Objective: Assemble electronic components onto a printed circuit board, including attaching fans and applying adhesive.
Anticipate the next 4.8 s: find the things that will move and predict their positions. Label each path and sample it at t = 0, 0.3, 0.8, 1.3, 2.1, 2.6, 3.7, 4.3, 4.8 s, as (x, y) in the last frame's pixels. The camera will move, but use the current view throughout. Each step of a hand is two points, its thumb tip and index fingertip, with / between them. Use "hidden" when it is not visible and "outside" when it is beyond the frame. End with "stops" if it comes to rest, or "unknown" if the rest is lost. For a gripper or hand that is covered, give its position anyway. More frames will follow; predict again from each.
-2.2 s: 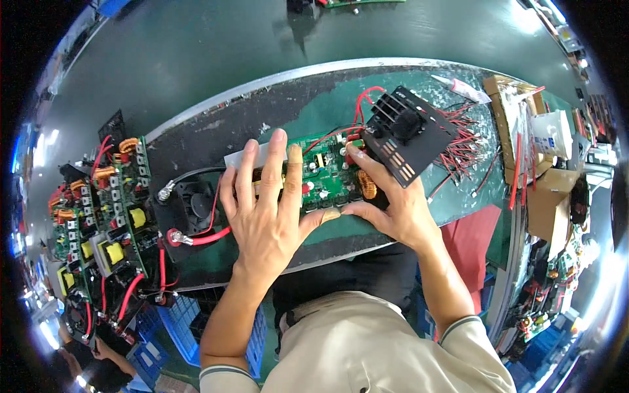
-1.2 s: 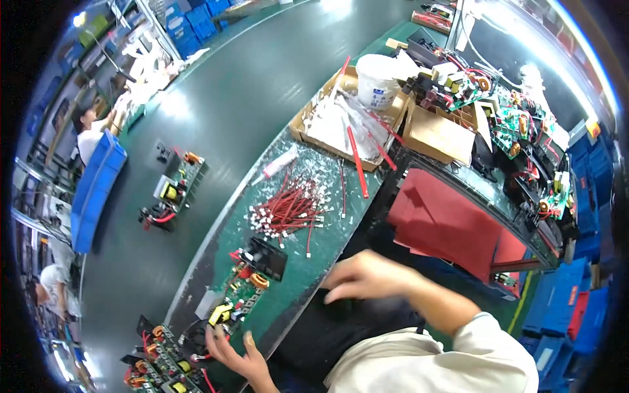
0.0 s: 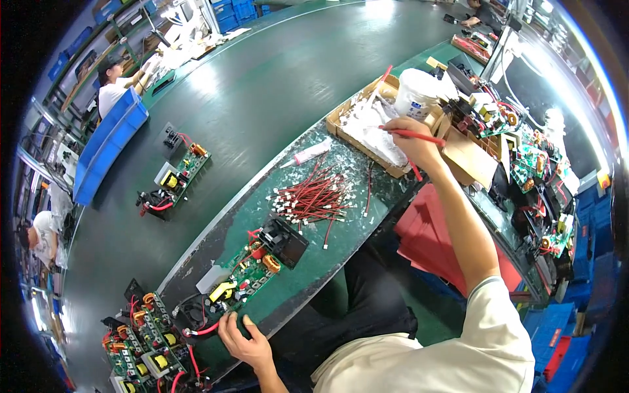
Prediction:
green circuit board assembly with fan: (236, 282) (236, 282) (236, 282) (236, 286) (236, 293) (233, 294) (229, 290) (214, 268) (165, 164)
long red applicator stick: (413, 135) (429, 138) (337, 284) (332, 287) (305, 301) (297, 274) (363, 239) (385, 166) (385, 166)
left hand: (244, 319)/(232, 315) (245, 321)/(233, 316) (268, 300)/(237, 284) unknown
right hand: (395, 135)/(387, 127) (402, 146)/(395, 138) (313, 282)/(303, 274) (303, 285)/(292, 281) (279, 292)/(268, 292) (285, 264)/(269, 256) (328, 220)/(321, 211) (400, 156)/(384, 137) (324, 255)/(302, 248)

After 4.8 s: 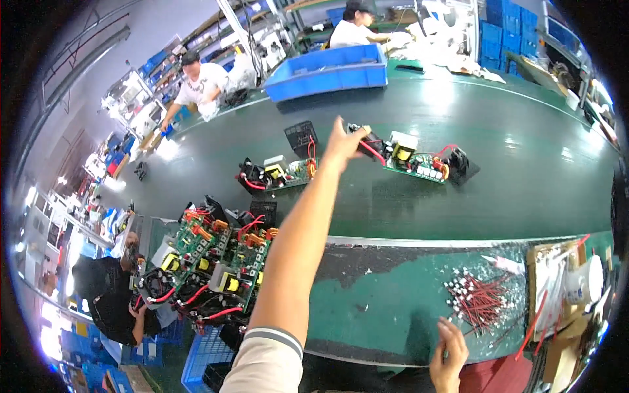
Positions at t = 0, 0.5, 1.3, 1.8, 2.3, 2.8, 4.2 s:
green circuit board assembly with fan: (413, 159) (309, 178) stops
green circuit board assembly with fan: (281, 174) (265, 175) (320, 303) (375, 296) (379, 298) stops
black vented end panel: (302, 137) (302, 137) outside (388, 374) hidden hidden hidden
left hand: (367, 126)/(347, 120) (236, 175)/(231, 173) (274, 192)/(287, 151) (374, 247)/(375, 225) (357, 269)/(348, 240) (341, 281)/(361, 276) (382, 262)/(375, 257)
right hand: (443, 343)/(440, 326) (434, 328)/(430, 316) (491, 355)/(488, 343) (427, 291)/(427, 277) (395, 257)/(402, 242) (392, 254)/(397, 237) (391, 254)/(396, 237)

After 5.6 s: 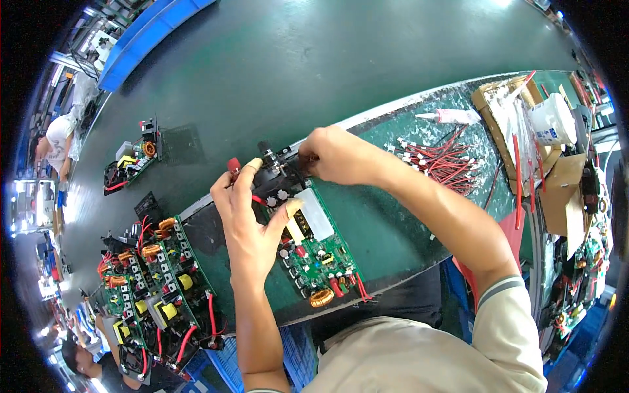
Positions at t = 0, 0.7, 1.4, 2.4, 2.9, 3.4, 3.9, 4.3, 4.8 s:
green circuit board assembly with fan: (307, 238) (306, 239) (308, 235) (301, 238) (304, 238) (306, 234) (319, 221) (316, 225) (310, 235)
left hand: (293, 204)/(256, 161) (289, 210)/(251, 172) (291, 211)/(252, 168) (267, 206)/(241, 180) (245, 198)/(244, 177) (233, 180)/(222, 160) (212, 192)/(204, 179) outside (285, 207)/(250, 150)
right hand: (311, 166)/(305, 163) (307, 178)/(302, 178) (307, 174)/(303, 170) (310, 182)/(303, 183) (309, 182)/(305, 182) (314, 170)/(311, 167) (323, 162)/(324, 163) (318, 164)/(318, 164) (314, 174)/(305, 174)

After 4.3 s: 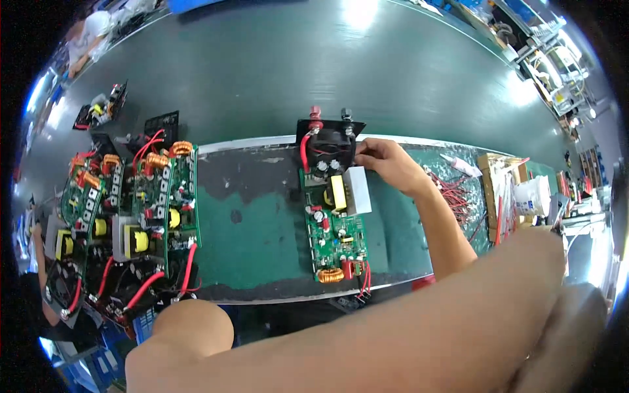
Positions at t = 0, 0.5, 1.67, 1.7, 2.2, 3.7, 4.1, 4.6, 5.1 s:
green circuit board assembly with fan: (335, 209) (343, 208) (337, 211) (338, 214) (340, 208) (340, 208) (331, 215) (322, 220) (315, 229)
white glue tube: (462, 166) (462, 166) (462, 166) (462, 166) (455, 165) (389, 174) (394, 192) (386, 195) (385, 196)
left hand: (459, 319)/(478, 282) (324, 178)/(326, 113) (325, 198)/(310, 140) (325, 196)/(310, 139) (299, 142)/(269, 98) (388, 164)/(338, 110) (348, 209)/(339, 171) (348, 208)/(329, 178) (349, 215)/(327, 180)
right hand: (355, 158)/(354, 159) (352, 164)/(344, 161) (347, 175)/(347, 170) (347, 174)/(348, 169) (458, 166)/(462, 150) (426, 173)/(395, 151) (415, 185)/(396, 179) (405, 185)/(388, 181) (406, 185)/(388, 183)

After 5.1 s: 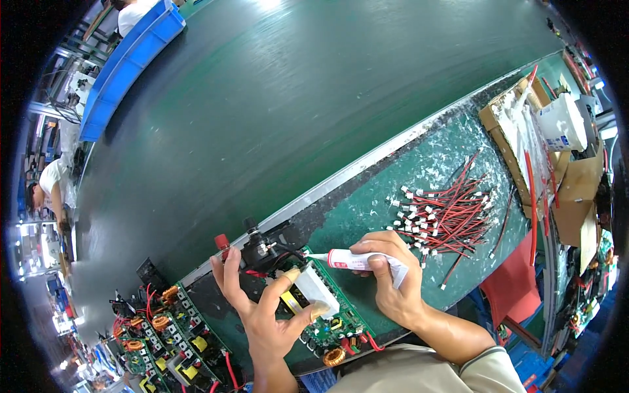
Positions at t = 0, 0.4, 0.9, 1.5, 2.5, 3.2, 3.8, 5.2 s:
green circuit board assembly with fan: (313, 305) (305, 309) (308, 273) (299, 288) (296, 332) stops
white glue tube: (361, 261) (394, 233) (448, 148) stops
black vented end panel: (383, 340) (383, 340) (383, 340) (438, 311) (372, 203) stops
red and black connector wire: (452, 268) (452, 268) (452, 268) (452, 268) (452, 268) (452, 268) (452, 268) (456, 221)
left hand: (326, 304)/(288, 278) (301, 294)/(260, 264) (245, 240)/(217, 197) (218, 297)/(172, 272) outside outside (442, 199)/(436, 161) (418, 263)/(421, 248)
right hand: (374, 255)/(357, 249) (416, 229)/(402, 217) (419, 320)/(431, 301) (465, 305)/(469, 293) (429, 281)/(427, 268) outside/(322, 366) outside (460, 211)/(455, 197)

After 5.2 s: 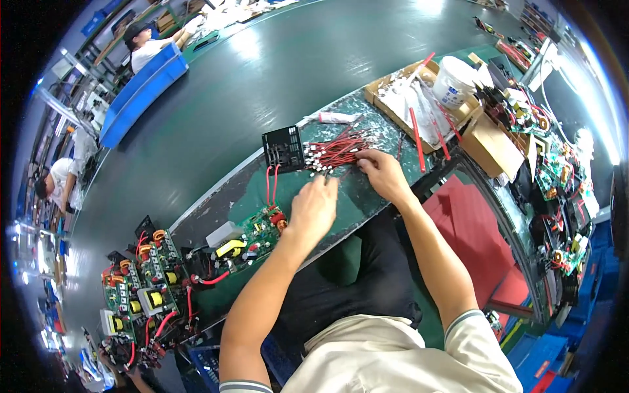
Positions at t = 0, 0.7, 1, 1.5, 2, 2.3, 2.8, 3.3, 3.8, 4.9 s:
red and black connector wire: (354, 163) (327, 183) (323, 185) (304, 209) (273, 222) (274, 204) (263, 202) (238, 216) (237, 218) (244, 213)
left hand: (330, 197)/(330, 185) (301, 214)/(298, 202) (307, 238)/(302, 224) (272, 240)/(269, 228) (257, 249)/(250, 237) (293, 299)/(290, 286) (291, 314)/(280, 297) (264, 275)/(250, 247) (270, 272)/(250, 243) (249, 223)/(246, 209)
right hand: (361, 161)/(358, 154) (314, 189)/(306, 195) (317, 187)/(310, 193) (297, 223)/(293, 220) (278, 238)/(272, 232) (274, 225)/(271, 222) (265, 223)/(264, 219) (250, 236)/(252, 229) (254, 236)/(253, 229) (256, 211)/(259, 212)

